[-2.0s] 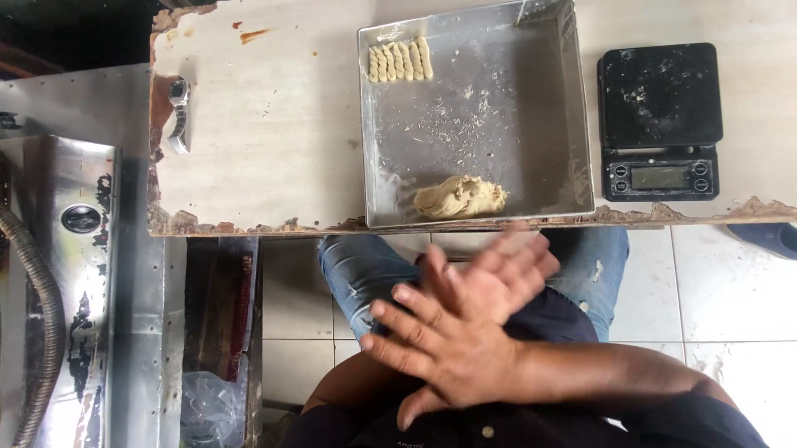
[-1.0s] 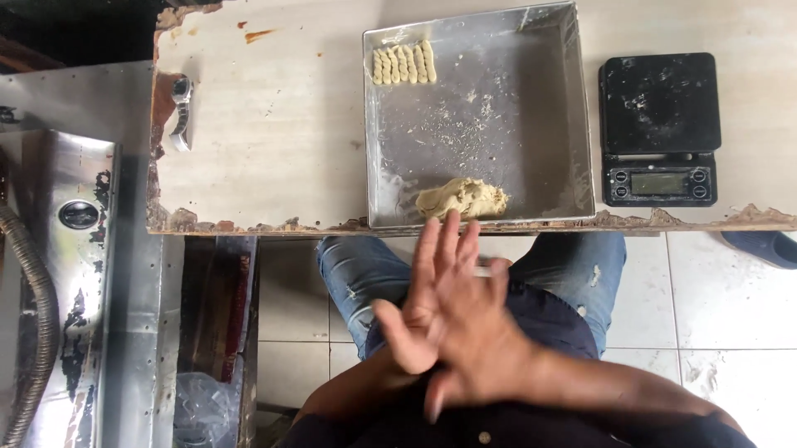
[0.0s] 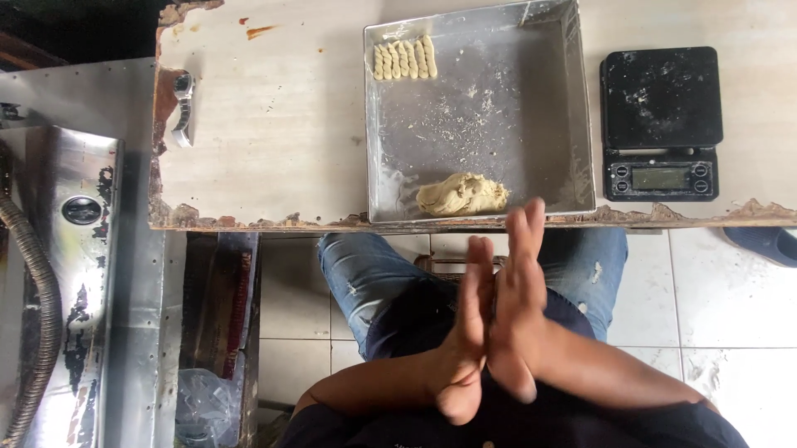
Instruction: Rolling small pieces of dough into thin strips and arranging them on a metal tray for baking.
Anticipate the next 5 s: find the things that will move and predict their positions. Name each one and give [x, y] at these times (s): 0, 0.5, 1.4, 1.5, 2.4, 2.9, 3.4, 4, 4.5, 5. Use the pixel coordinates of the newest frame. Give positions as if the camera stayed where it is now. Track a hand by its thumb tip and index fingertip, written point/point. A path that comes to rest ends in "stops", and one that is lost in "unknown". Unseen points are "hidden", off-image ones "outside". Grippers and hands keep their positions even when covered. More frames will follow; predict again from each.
left hand: [434, 365]/[442, 252] [400, 408]/[412, 267] [467, 370]/[457, 264] [469, 387]/[468, 272] [440, 358]/[441, 237] [449, 367]/[449, 249] [475, 381]/[464, 256] [421, 384]/[424, 255] [456, 382]/[453, 254] [456, 370]/[459, 259]
right hand: [530, 400]/[533, 257] [483, 415]/[470, 256] [547, 430]/[514, 266] [558, 416]/[534, 266] [529, 415]/[510, 287] [517, 410]/[499, 309] [548, 419]/[523, 272] [490, 446]/[490, 287] [530, 438]/[503, 302] [518, 378]/[506, 249]

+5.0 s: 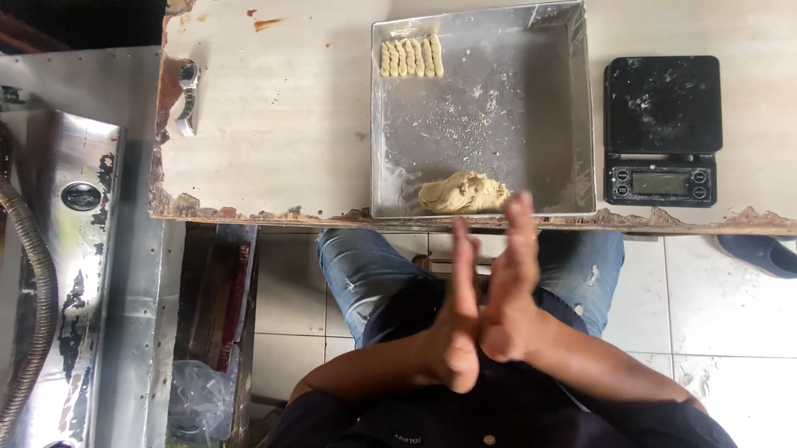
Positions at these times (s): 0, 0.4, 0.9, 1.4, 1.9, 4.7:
left hand: [455, 363]/[461, 253] [451, 367]/[456, 245] [437, 352]/[436, 232] [473, 364]/[467, 252] [439, 355]/[441, 242] [461, 381]/[463, 248]
right hand: [517, 373]/[510, 244] [508, 388]/[495, 253] [496, 427]/[469, 294] [572, 295]/[536, 276] [496, 371]/[499, 251] [505, 375]/[500, 262]

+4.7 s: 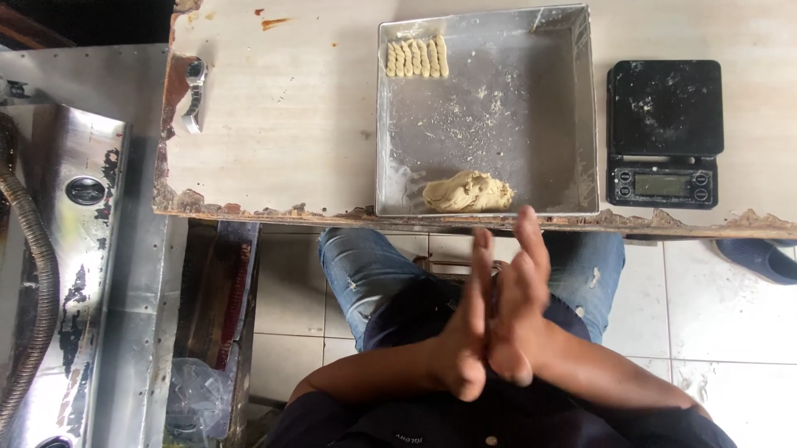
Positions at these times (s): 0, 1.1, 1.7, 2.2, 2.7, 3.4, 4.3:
small dough strip: hidden hidden [483, 330] [480, 327] [477, 324] [488, 314] hidden
left hand: [466, 376]/[469, 246] [438, 345]/[456, 238] [460, 344]/[466, 240] [472, 374]/[473, 241] [439, 374]/[450, 247] [465, 376]/[472, 251] [440, 329]/[439, 234]
right hand: [510, 371]/[506, 258] [494, 377]/[498, 259] [517, 423]/[510, 296] [529, 380]/[521, 256] [509, 379]/[498, 261] [526, 357]/[525, 238] [469, 377]/[491, 267]

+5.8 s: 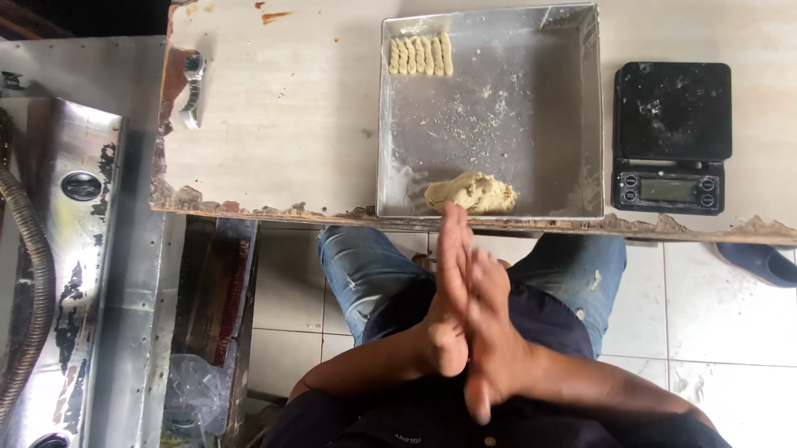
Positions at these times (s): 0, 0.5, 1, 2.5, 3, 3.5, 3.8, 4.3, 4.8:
left hand: [444, 284]/[457, 238] [464, 347]/[474, 236] [430, 330]/[452, 227] [429, 351]/[451, 230] [527, 304]/[471, 272] [438, 312]/[454, 214] [438, 299]/[454, 215] [429, 258]/[450, 186] [447, 301]/[476, 206]
right hand: [518, 361]/[513, 248] [520, 397]/[512, 271] [491, 356]/[486, 252] [502, 365]/[493, 248] [504, 417]/[501, 301] [505, 423]/[478, 305] [506, 355]/[486, 235] [494, 377]/[477, 243] [532, 378]/[519, 241]

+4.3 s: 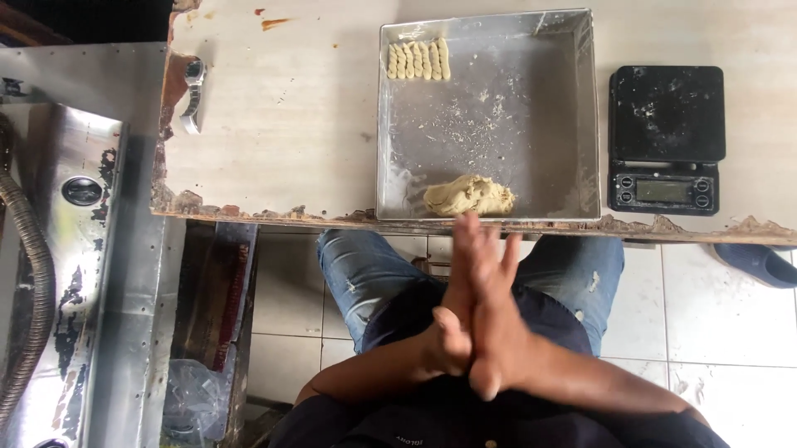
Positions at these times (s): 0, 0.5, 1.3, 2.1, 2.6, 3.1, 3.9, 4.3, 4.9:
small dough strip: hidden hidden hidden hidden hidden hidden [445, 238] [456, 252] [484, 284]
left hand: [430, 263]/[450, 193] [447, 306]/[475, 213] [446, 316]/[482, 237] [409, 250]/[456, 184] [479, 319]/[493, 210] [465, 308]/[463, 195] [389, 216]/[465, 165] [403, 238]/[458, 167] [431, 299]/[476, 217]
right hand: [494, 382]/[477, 249] [531, 383]/[518, 247] [488, 345]/[486, 236] [452, 272]/[429, 185] [586, 281]/[548, 152] [559, 237]/[563, 124] [450, 246]/[451, 239] [478, 233]/[494, 141] [480, 271]/[540, 185]

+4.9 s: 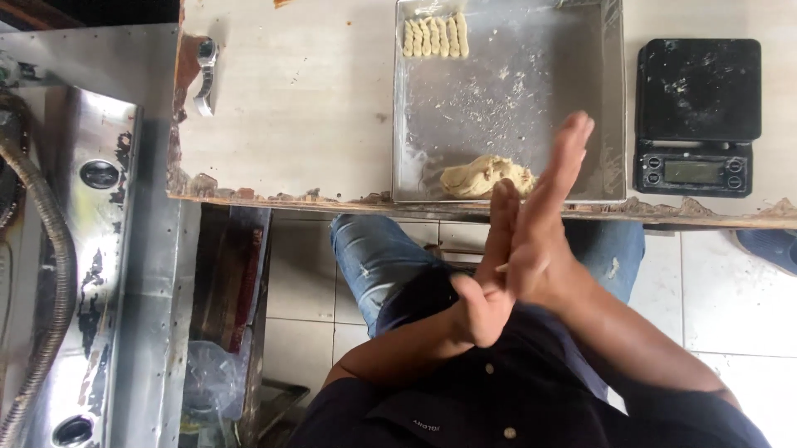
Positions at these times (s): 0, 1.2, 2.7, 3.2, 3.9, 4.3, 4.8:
small dough strip: [503, 268] [506, 272] hidden hidden [464, 159] [494, 132] [504, 133]
left hand: [449, 284]/[494, 201] [466, 284]/[507, 162] [401, 219]/[465, 161] [396, 201]/[461, 132] [387, 150]/[474, 99] [490, 140]/[493, 122] [496, 136]/[499, 122]
right hand: [499, 254]/[562, 164] [493, 249]/[524, 159] [420, 209]/[473, 114] [414, 221]/[442, 107] [482, 162]/[483, 153] [500, 123]/[496, 129] [521, 106]/[503, 108]

